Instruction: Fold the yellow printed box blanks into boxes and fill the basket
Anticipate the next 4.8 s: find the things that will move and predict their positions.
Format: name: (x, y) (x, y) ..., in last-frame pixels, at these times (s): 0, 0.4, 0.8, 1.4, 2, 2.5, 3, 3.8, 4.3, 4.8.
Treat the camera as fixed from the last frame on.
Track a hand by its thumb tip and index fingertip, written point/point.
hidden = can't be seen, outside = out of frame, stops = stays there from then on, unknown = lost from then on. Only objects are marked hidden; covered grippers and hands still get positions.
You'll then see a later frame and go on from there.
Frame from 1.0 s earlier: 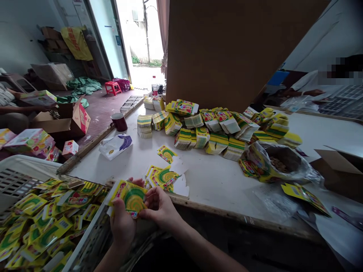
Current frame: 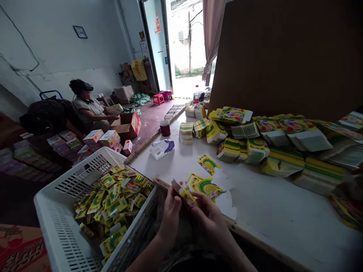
yellow printed box blank: (186, 196) (189, 206) (199, 212) (200, 213) (190, 207) (132, 176) hidden hidden hidden hidden
yellow printed box blank: (209, 190) (209, 190) (209, 190) (209, 190) (209, 190) (209, 189) (207, 190) (183, 202) (180, 200) (176, 204)
right hand: (190, 207)/(187, 196) (202, 209)/(193, 204) (211, 195)/(218, 177) (200, 203)/(191, 190) (198, 213)/(190, 206) (210, 194)/(206, 181) (217, 197)/(212, 186) (196, 207)/(201, 195) (191, 214)/(195, 202) (177, 229)/(183, 195)

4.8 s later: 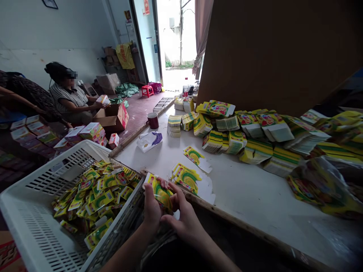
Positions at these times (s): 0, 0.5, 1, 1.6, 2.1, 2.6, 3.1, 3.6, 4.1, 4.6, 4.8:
yellow printed box blank: (161, 192) (175, 188) (178, 196) (184, 204) (180, 196) (178, 193) hidden hidden hidden hidden hidden
yellow printed box blank: (188, 178) (188, 178) (188, 178) (188, 178) (188, 178) (188, 178) (189, 177) (188, 176) (191, 171) (170, 190) (170, 191)
left hand: (144, 183)/(164, 183) (169, 183)/(172, 182) (174, 201)/(170, 175) (186, 214)/(184, 189) (176, 206)/(176, 186) (180, 209)/(177, 188) (151, 175)/(153, 173) (165, 182)/(164, 178) (180, 195)/(183, 194) (161, 191)/(168, 180) (154, 186)/(168, 181)
right hand: (162, 214)/(169, 184) (182, 189)/(181, 196) (186, 200)/(178, 196) (184, 192)/(175, 183) (184, 198)/(176, 183) (180, 202)/(176, 186) (195, 189)/(194, 184) (197, 190)/(193, 182) (196, 183)/(200, 179) (174, 202)/(182, 193) (171, 212)/(177, 195)

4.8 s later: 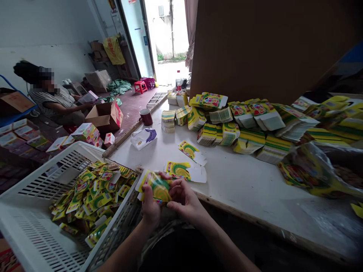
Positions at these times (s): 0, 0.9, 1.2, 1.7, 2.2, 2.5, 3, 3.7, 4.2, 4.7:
yellow printed box blank: (157, 187) (169, 189) (176, 191) (170, 190) (170, 190) (168, 184) hidden hidden hidden hidden
yellow printed box blank: (181, 171) (181, 171) (181, 171) (181, 171) (181, 171) (181, 171) (180, 169) (179, 171) (163, 182) (157, 190)
left hand: (146, 184)/(161, 177) (177, 204)/(169, 174) (180, 198)/(168, 174) (179, 201)/(177, 180) (173, 200)/(171, 180) (169, 191)/(163, 176) (147, 173)/(146, 171) (164, 180)/(164, 176) (154, 177)/(162, 170) unknown
right hand: (164, 207)/(170, 190) (174, 198)/(167, 190) (189, 182)/(181, 172) (174, 198)/(168, 178) (178, 196)/(171, 190) (178, 189)/(177, 170) (189, 179)/(189, 175) (191, 179)/(187, 175) (173, 194)/(175, 191) (160, 208)/(164, 194)

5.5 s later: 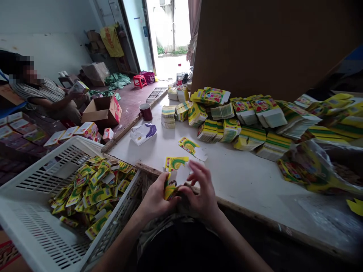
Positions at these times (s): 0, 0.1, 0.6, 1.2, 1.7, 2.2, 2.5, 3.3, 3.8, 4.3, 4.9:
yellow printed box blank: (179, 162) (179, 162) (179, 162) (179, 162) (179, 162) (178, 164) (180, 159) (157, 182) (169, 170) (171, 180) (176, 186)
left hand: (179, 198)/(175, 175) (181, 197)/(172, 172) (181, 197)/(178, 176) (179, 195)/(174, 175) (118, 168)/(131, 163) (160, 172)/(158, 168) (177, 186)/(178, 181) (136, 179)/(158, 175) (158, 170)/(154, 163) (180, 192)/(170, 172) (182, 194)/(175, 176)
right hand: (180, 186)/(182, 167) (184, 180)/(188, 163) (177, 191)/(173, 169) (181, 192)/(175, 186) (193, 161)/(192, 158) (186, 173)/(186, 168) (187, 170)/(187, 167) (163, 204)/(165, 187) (182, 174)/(178, 175) (181, 181)/(187, 159) (178, 182)/(170, 171)

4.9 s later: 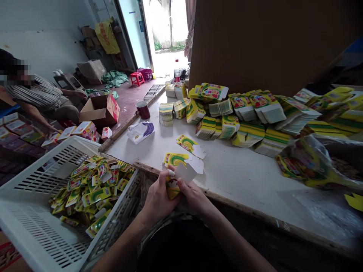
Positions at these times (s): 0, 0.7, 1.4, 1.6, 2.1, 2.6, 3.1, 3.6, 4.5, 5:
left hand: (180, 192)/(173, 174) (180, 194)/(169, 171) (176, 189)/(169, 172) (177, 191)/(170, 172) (177, 191)/(170, 173) (177, 190)/(171, 173) (179, 192)/(171, 171) (177, 188)/(169, 169) (154, 177)/(147, 165) (170, 187)/(167, 174)
right hand: (176, 181)/(167, 169) (174, 188)/(161, 177) (176, 190)/(168, 176) (176, 190)/(168, 183) (175, 193)/(169, 182) (175, 191)/(170, 184) (178, 192)/(172, 183) (178, 183)/(178, 161) (185, 172)/(185, 167) (186, 171)/(186, 167)

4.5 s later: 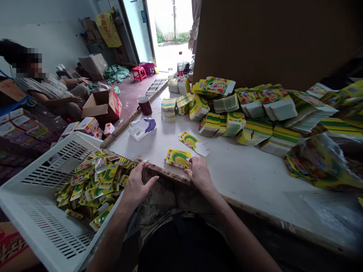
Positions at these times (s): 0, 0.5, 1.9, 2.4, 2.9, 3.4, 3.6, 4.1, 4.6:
yellow printed box blank: (179, 159) (179, 159) (144, 179) (157, 174) (168, 166) (172, 182) (176, 183) (179, 188) (176, 186)
left hand: (156, 175)/(148, 162) (171, 185)/(169, 172) (136, 175)/(150, 172) (140, 178)/(155, 166) (140, 169)/(145, 158) (178, 193)/(172, 171) (181, 194)/(172, 169) (183, 196)/(180, 179) (180, 192)/(171, 171)
right hand: (187, 169)/(188, 164) (188, 169)/(188, 164) (156, 194)/(161, 192) (164, 185)/(164, 174) (187, 169)/(176, 166) (176, 187)/(178, 165) (181, 176)/(186, 155) (174, 181)/(169, 169) (174, 183)/(169, 163)

